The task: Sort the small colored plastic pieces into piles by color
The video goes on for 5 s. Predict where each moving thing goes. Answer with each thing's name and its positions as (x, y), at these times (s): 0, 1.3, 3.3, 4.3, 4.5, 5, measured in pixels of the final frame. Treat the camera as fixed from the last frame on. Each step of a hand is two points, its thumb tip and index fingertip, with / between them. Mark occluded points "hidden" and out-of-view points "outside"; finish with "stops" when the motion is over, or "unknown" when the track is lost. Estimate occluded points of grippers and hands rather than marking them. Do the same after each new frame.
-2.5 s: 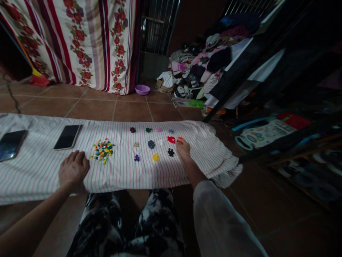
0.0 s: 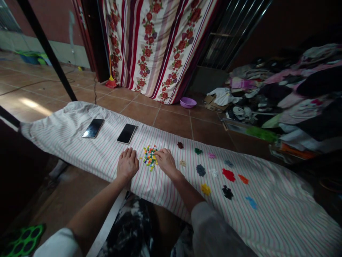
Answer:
small orange plastic piece: (155, 153) (161, 150) (239, 182) (236, 178) stops
right hand: (157, 155)/(153, 155) (162, 152)/(161, 152) (237, 183)/(234, 178) (233, 183)/(231, 173) (233, 183)/(232, 172) (234, 182)/(238, 174)

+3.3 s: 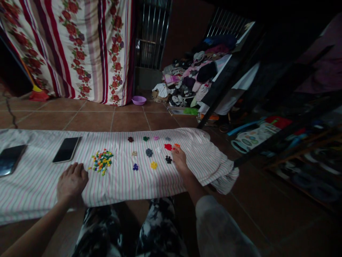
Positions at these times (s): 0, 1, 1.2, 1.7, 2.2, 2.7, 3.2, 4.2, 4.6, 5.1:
right hand: (172, 149)/(171, 147) (172, 151)/(170, 145) (171, 151)/(170, 144) (172, 150)/(174, 143) (172, 148)/(173, 143) (171, 148)/(174, 142) (170, 145)/(171, 141) (99, 169)/(96, 164) (97, 167)/(95, 166) (95, 163)/(95, 164)

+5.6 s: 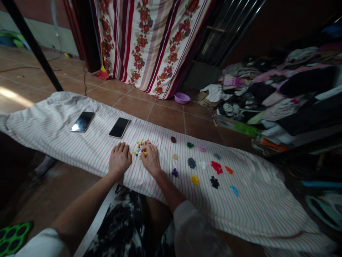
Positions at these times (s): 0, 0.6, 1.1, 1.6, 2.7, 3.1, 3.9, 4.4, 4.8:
small red-orange plastic piece: (143, 151) (167, 157) (217, 173) (226, 177) (224, 173) (224, 172) (231, 172) hidden hidden
right hand: (143, 152)/(141, 150) (168, 160)/(166, 158) (215, 175)/(215, 172) (227, 176)/(229, 175) unknown

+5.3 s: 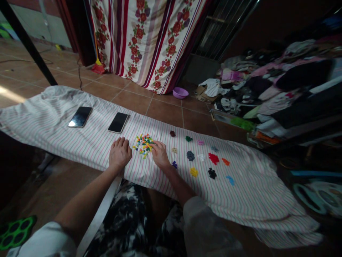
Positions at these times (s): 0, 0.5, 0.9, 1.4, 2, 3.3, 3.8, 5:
right hand: (154, 149)/(148, 145) (150, 151)/(145, 148) (148, 145)/(146, 141) (142, 146)/(138, 143) (149, 140)/(148, 135) (149, 136)/(143, 130) (146, 142)/(138, 141) (156, 154)/(152, 147)

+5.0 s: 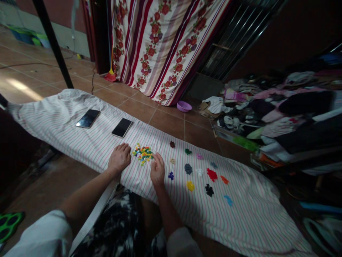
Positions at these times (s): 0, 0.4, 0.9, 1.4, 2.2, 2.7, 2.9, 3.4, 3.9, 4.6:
small pink plastic piece: hidden (153, 151) (155, 153) (156, 153) (158, 152) (165, 150) (167, 150) (179, 151) (197, 156) (193, 154)
right hand: (154, 163)/(151, 155) (154, 154)/(151, 151) (154, 153)/(153, 153) (157, 156)/(154, 153) (158, 156)/(156, 152) (168, 149)/(166, 149) (169, 150)/(168, 149) (180, 152)/(181, 152) (197, 155)/(198, 155) (190, 157)/(189, 154)

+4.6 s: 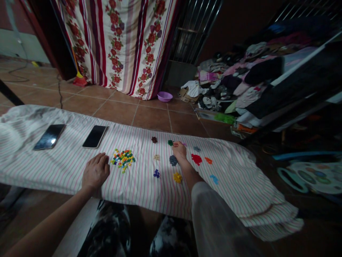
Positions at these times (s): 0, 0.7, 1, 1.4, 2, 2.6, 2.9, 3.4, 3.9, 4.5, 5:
small green plastic piece: hidden hidden hidden hidden (131, 152) (132, 150) (132, 150) (135, 151) (138, 149) (158, 144) (175, 143)
right hand: (174, 147)/(172, 144) (174, 147)/(173, 143) (166, 146)/(163, 143) (139, 155)/(134, 154) (134, 155)/(130, 154) (134, 155)/(132, 153) (134, 153)/(133, 153) (135, 152)/(136, 151) (138, 152)/(137, 150) (158, 144)/(157, 143) (176, 145)/(175, 142)

